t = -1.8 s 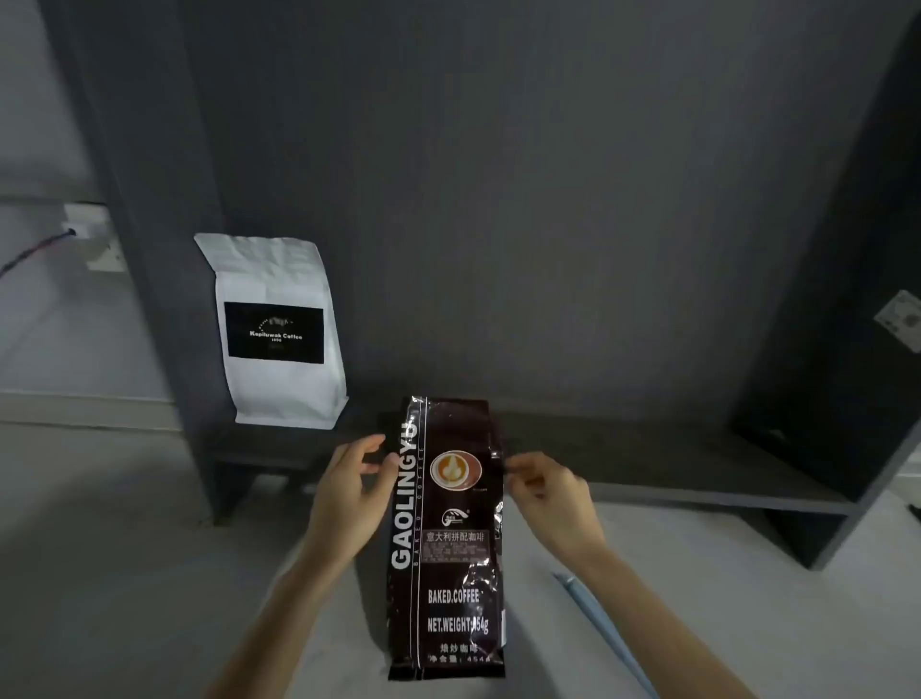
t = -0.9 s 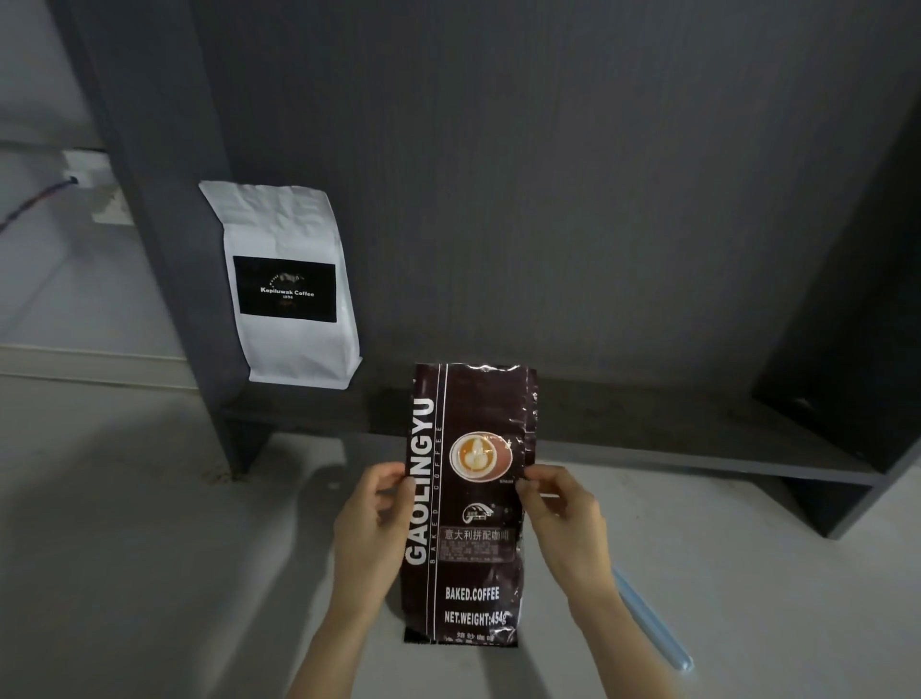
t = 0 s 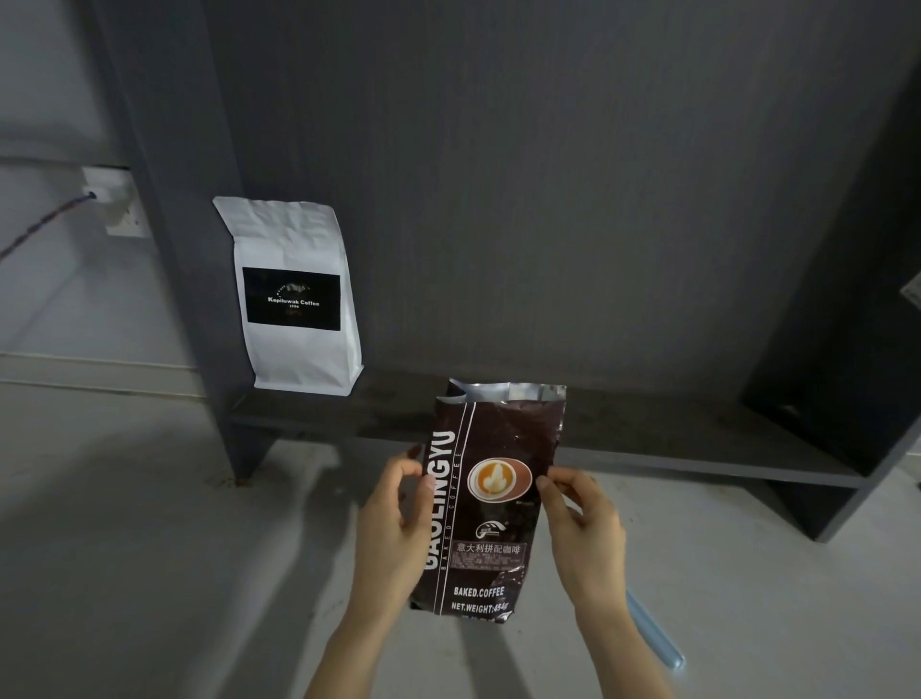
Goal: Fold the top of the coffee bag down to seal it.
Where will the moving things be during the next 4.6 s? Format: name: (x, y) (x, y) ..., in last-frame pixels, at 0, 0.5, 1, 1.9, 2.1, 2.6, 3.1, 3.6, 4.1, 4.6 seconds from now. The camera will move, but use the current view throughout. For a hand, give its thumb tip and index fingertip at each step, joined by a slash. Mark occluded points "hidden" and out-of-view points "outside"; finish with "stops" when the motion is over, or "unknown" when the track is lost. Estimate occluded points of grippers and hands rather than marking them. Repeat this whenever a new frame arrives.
dark brown coffee bag: (485, 507) (483, 517) (482, 532) (481, 541) (479, 541) (480, 540) (480, 541) (475, 531) (488, 489) (485, 476)
left hand: (431, 474)/(434, 483) (431, 474)/(422, 442) (430, 476)/(441, 460) (436, 486)/(446, 446) (435, 496)/(440, 450) (442, 506)/(445, 477) (442, 500)/(443, 491) (436, 501)/(441, 476) (448, 447)/(443, 421) (447, 436)/(443, 415)
right hand: (542, 479)/(535, 476) (542, 484)/(547, 482) (541, 479)/(528, 465) (545, 496)/(533, 459) (533, 508)/(532, 463) (525, 514)/(530, 492) (526, 513)/(533, 506) (525, 504)/(526, 497) (533, 457)/(534, 450) (528, 440)/(534, 436)

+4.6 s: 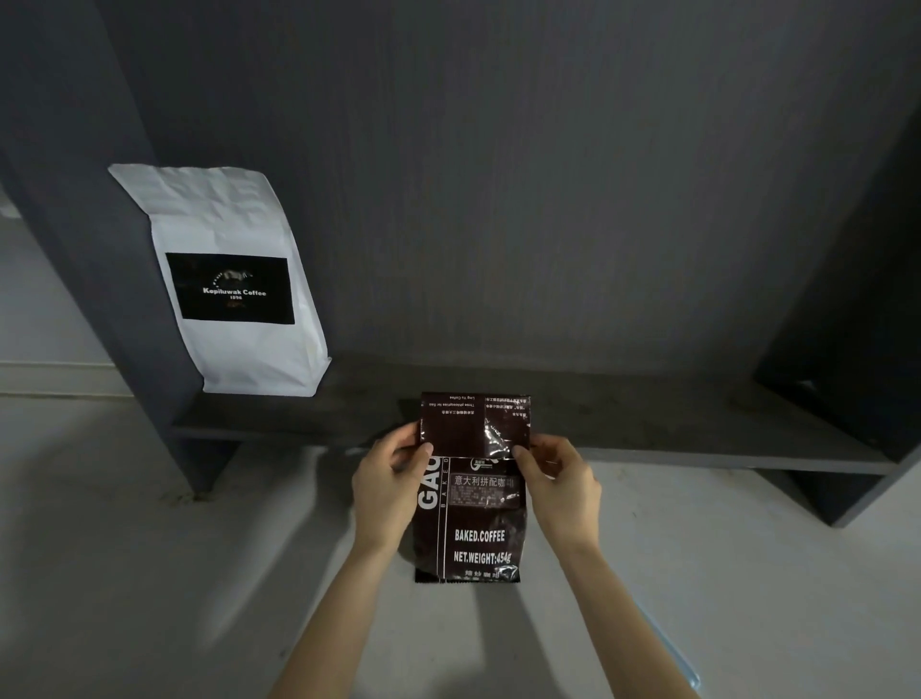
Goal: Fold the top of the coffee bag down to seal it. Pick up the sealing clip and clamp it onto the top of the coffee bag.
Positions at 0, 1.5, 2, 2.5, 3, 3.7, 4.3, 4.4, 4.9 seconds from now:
light blue sealing clip: (668, 647) (620, 594) (623, 587) (530, 577) (491, 603) (436, 587) (447, 568) (453, 549) (494, 457)
left hand: (426, 443)/(422, 418) (579, 561)/(581, 520) (566, 550)/(580, 524) (482, 522)/(493, 507) (424, 511)/(459, 521) (348, 511)/(376, 491) (350, 509)/(377, 506) (357, 502)/(386, 494) (378, 417)/(403, 417)
right hand: (521, 443)/(527, 437) (634, 624)/(619, 587) (652, 618)/(628, 581) (552, 583)/(534, 564) (496, 599)/(482, 548) (499, 610)/(494, 604) (523, 594)/(511, 590) (533, 582)/(523, 582) (580, 495)/(566, 488)

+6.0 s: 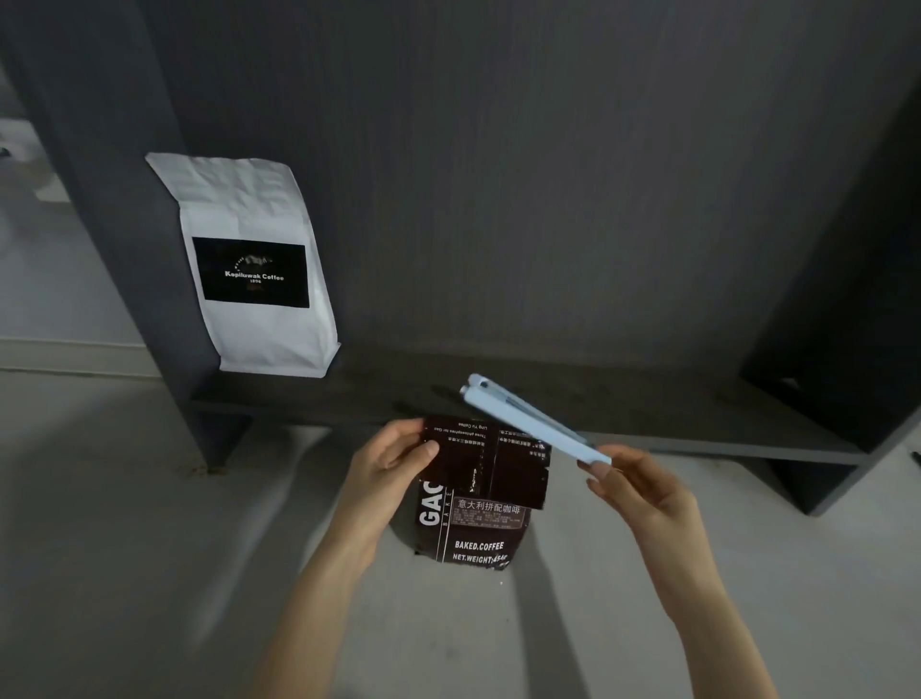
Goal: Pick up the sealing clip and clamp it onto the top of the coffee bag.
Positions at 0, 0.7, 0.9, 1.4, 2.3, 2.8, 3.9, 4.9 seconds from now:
dark brown coffee bag: (479, 491) (476, 509) (475, 509) (476, 511) (473, 517) (472, 521) (474, 523) (473, 483)
light blue sealing clip: (534, 419) (482, 450) (479, 452) (477, 458) (472, 465) (472, 470) (473, 476) (467, 415)
left hand: (438, 446)/(441, 423) (435, 463)/(434, 433) (435, 465)/(436, 435) (433, 469)/(425, 438) (428, 467)/(414, 434) (428, 471)/(421, 444) (429, 474)/(416, 457) (426, 515)/(432, 495)
right hand: (592, 465)/(589, 453) (548, 470)/(551, 445) (545, 469)/(548, 445) (542, 469)/(546, 448) (542, 478)/(545, 461) (544, 482)/(547, 468) (545, 487)/(551, 473) (516, 529)/(508, 482)

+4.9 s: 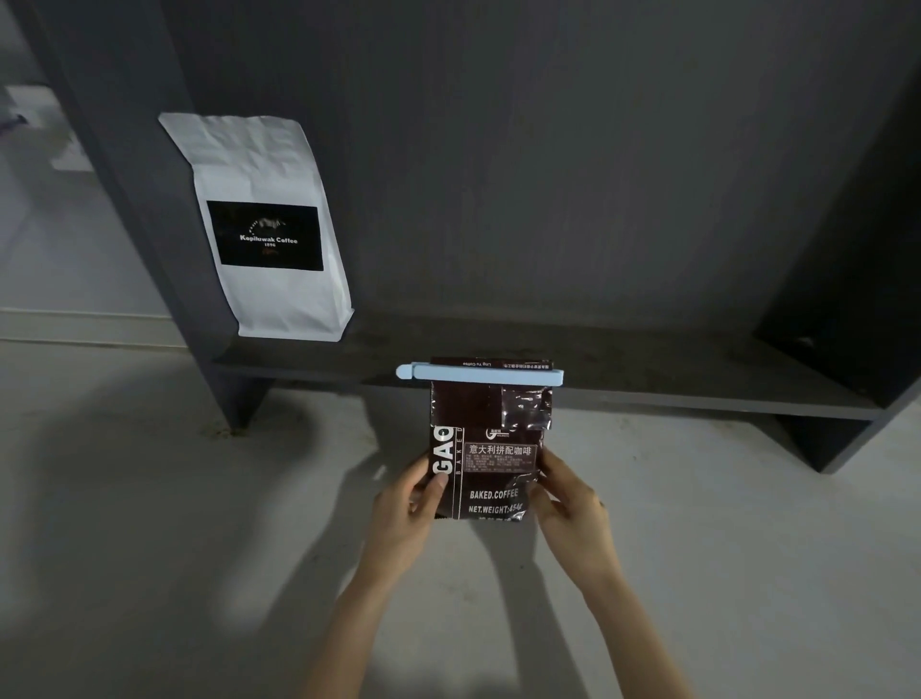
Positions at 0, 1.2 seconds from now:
dark brown coffee bag: (488, 440) (392, 275)
light blue sealing clip: (481, 375) (384, 197)
left hand: (442, 470)/(448, 452) (353, 293)/(361, 294)
right hand: (530, 482)/(522, 438) (431, 327)/(437, 276)

